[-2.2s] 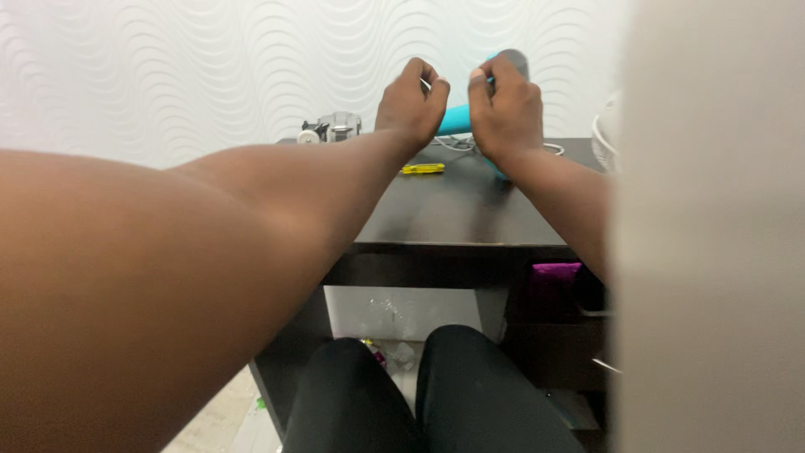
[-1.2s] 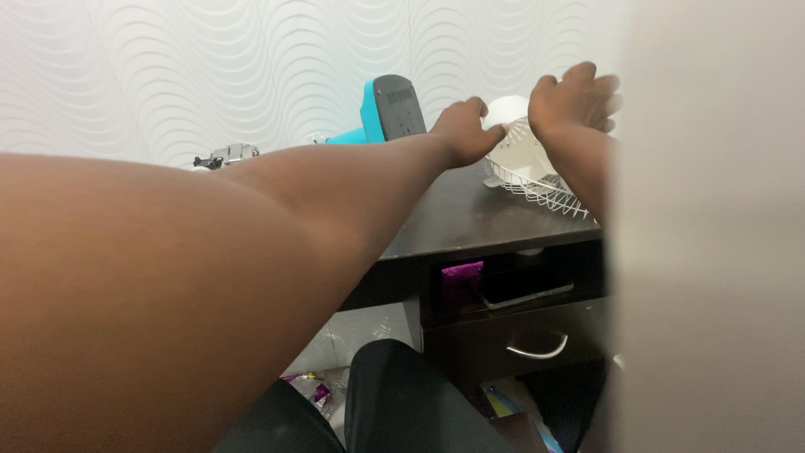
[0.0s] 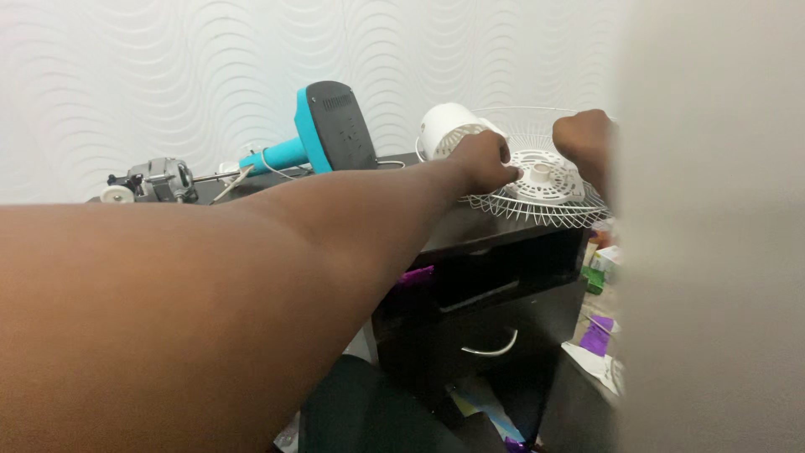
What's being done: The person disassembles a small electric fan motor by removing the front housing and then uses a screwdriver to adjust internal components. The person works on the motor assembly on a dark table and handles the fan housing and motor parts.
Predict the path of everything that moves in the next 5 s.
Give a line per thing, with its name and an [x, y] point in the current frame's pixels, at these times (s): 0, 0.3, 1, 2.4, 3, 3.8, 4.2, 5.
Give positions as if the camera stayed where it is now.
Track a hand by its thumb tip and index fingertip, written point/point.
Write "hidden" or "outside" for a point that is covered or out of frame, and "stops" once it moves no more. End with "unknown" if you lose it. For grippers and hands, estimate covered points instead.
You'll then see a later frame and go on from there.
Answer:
white perforated round motor cover: [545, 175] [545, 175] [545, 173] [321, 183] [225, 198] [156, 179] [199, 168] [225, 163]
left hand: [519, 176]/[503, 163] [530, 187]/[506, 161] [527, 170]/[512, 172] [285, 187]/[292, 203] [193, 205]/[193, 211] [127, 185]/[133, 188] [163, 173]/[170, 180] [204, 191]/[190, 202]
right hand: [554, 138]/[570, 136] [579, 167]/[590, 160] [580, 169]/[587, 160] [339, 158]/[340, 170] [245, 183]/[248, 190] [198, 185]/[206, 194] [235, 174]/[237, 180] [259, 169]/[256, 173]

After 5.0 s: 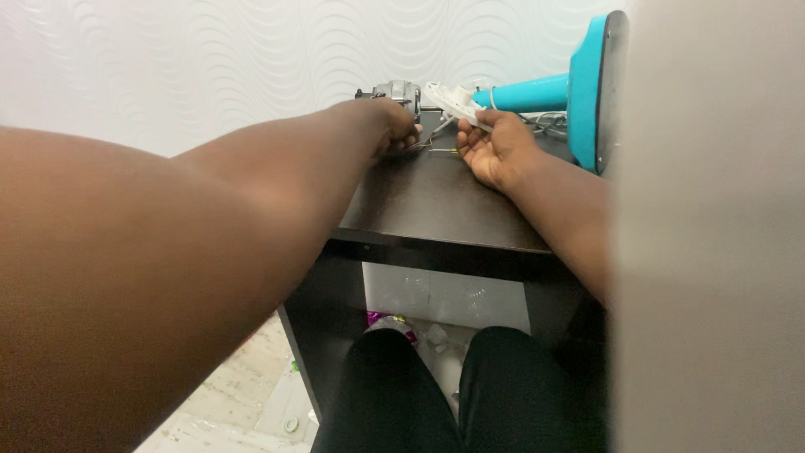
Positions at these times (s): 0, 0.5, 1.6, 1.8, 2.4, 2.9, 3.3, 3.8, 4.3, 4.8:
white perforated round motor cover: [453, 102] [463, 85] [455, 80] [456, 75] [421, 35] [402, 74] [400, 76] [416, 85] [435, 90] [446, 100]
gray metal fan motor: [395, 98] [394, 92] [379, 90] [375, 89] [375, 90] [381, 96] [381, 95] [391, 93] [392, 101] [409, 110]
left hand: [420, 128]/[406, 136] [418, 129]/[410, 138] [420, 121]/[412, 128] [418, 116]/[413, 124] [417, 122]/[414, 122] [408, 124]/[412, 121] [424, 113]/[422, 121] [433, 115]/[431, 131] [427, 119]/[428, 131] [402, 95]/[387, 69]
right hand: [481, 112]/[474, 117] [486, 106]/[476, 110] [465, 100]/[457, 106] [464, 96]/[456, 100] [426, 50]/[414, 59] [431, 76]/[424, 108] [420, 132]/[419, 128] [432, 122]/[429, 129] [436, 128]/[434, 131] [435, 133]/[433, 136]

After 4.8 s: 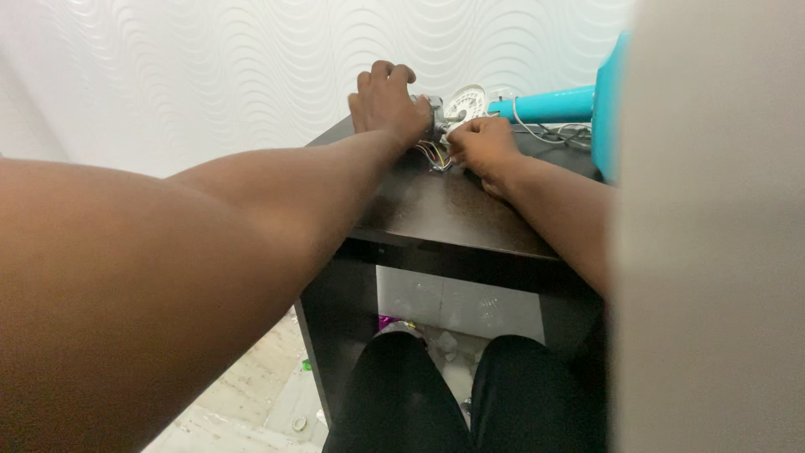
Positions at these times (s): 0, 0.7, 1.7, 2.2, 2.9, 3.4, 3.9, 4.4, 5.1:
white perforated round motor cover: [465, 107] [454, 100] [445, 73] [422, 73] [428, 76] [430, 79] [428, 79] [424, 76] [442, 82]
gray metal fan motor: [429, 116] [422, 116] [429, 105] [422, 106] [424, 109] [423, 110] [420, 111] [424, 110] [447, 115]
left hand: [423, 101]/[409, 75] [411, 124]/[392, 95] [427, 128]/[394, 97] [431, 136]/[395, 102] [427, 136]/[393, 107] [428, 138]/[393, 111] [426, 136]/[394, 102] [427, 135]/[389, 112] [428, 121]/[409, 112]
right hand: [453, 139]/[452, 142] [450, 144]/[456, 133] [463, 109]/[466, 97] [453, 105]/[461, 105] [446, 103]/[458, 73] [441, 100]/[451, 80] [438, 109]/[450, 79] [447, 112]/[467, 92] [499, 86]/[472, 101]

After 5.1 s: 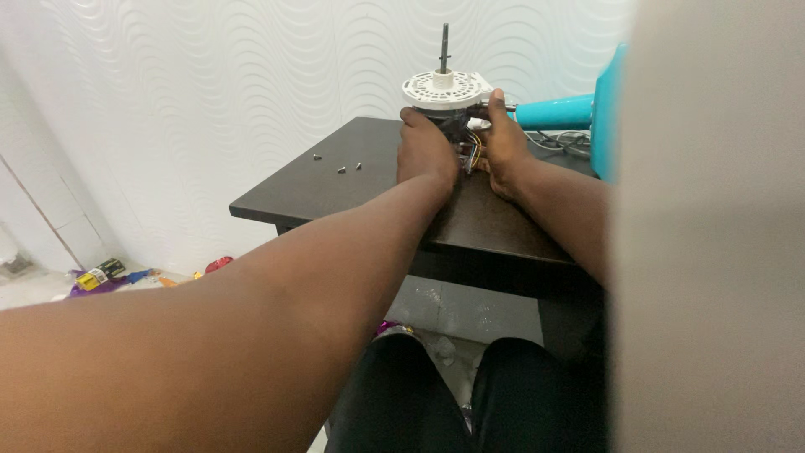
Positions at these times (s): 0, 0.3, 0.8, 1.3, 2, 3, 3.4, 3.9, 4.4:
white perforated round motor cover: [444, 88] [444, 87] [447, 87] [444, 88] [453, 126] [437, 121] [443, 123] [443, 123] [442, 143]
gray metal fan motor: [448, 121] [442, 122] [442, 121] [439, 123] [454, 136] [442, 150] stops
left hand: [429, 126]/[411, 117] [452, 146]/[413, 122] [343, 141]/[337, 144] [368, 152]/[346, 159] [411, 78]/[399, 90] [413, 57]/[412, 62] [436, 59]/[424, 59] [435, 50]/[414, 55] [410, 122]/[394, 127]
right hand: [500, 93]/[473, 107] [497, 92]/[476, 105] [489, 93]/[475, 114] [489, 94]/[475, 113] [498, 97]/[474, 105] [476, 98]/[462, 107] [493, 96]/[464, 112] [496, 97]/[469, 112] [485, 106]/[471, 117]

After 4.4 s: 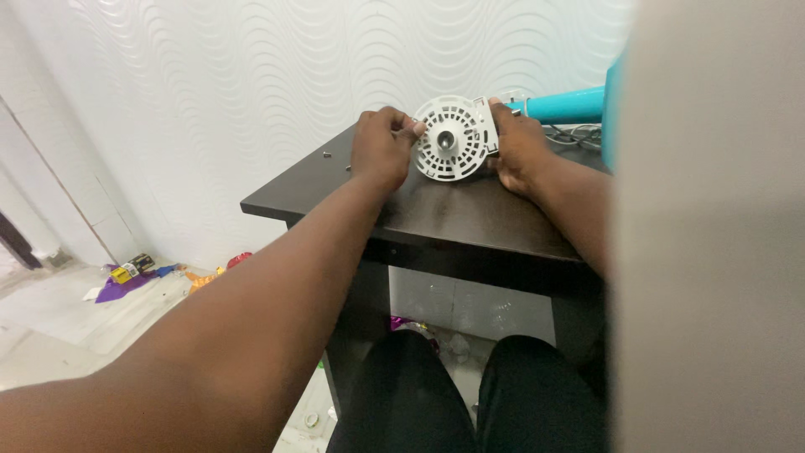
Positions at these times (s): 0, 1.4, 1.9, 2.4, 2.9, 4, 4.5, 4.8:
right hand: [495, 98]/[481, 109] [503, 85]/[472, 106] [498, 87]/[463, 111] [498, 91]/[465, 109] [519, 85]/[467, 112] [504, 90]/[465, 113] [507, 90]/[464, 110] [484, 98]/[457, 112]

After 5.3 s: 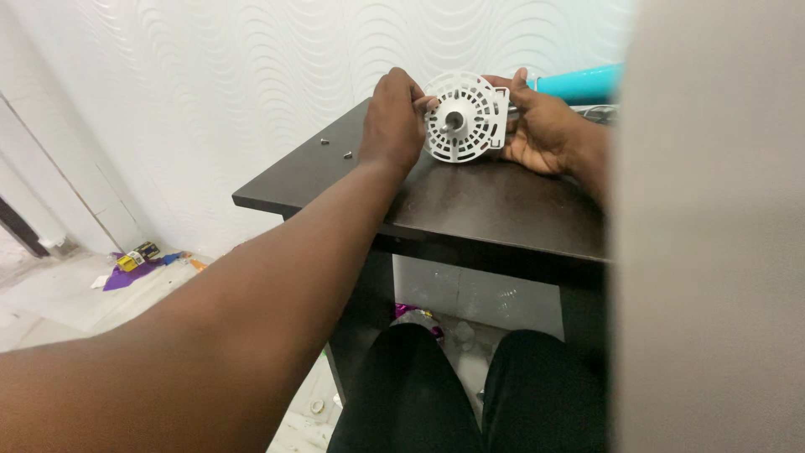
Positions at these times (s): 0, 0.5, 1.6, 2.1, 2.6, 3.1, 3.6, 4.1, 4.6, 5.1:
left hand: [429, 98]/[411, 97] [427, 102]/[409, 102] [425, 103]/[408, 106] [430, 102]/[412, 103] [430, 95]/[409, 100] [442, 93]/[434, 94] [446, 91]/[430, 99] [442, 91]/[425, 96] stops
right hand: [519, 66]/[477, 84] [524, 66]/[477, 86] [479, 100]/[478, 82] [522, 65]/[480, 83] [517, 70]/[481, 84] [513, 75]/[482, 80] [512, 77]/[475, 85] [483, 83]/[480, 86] stops

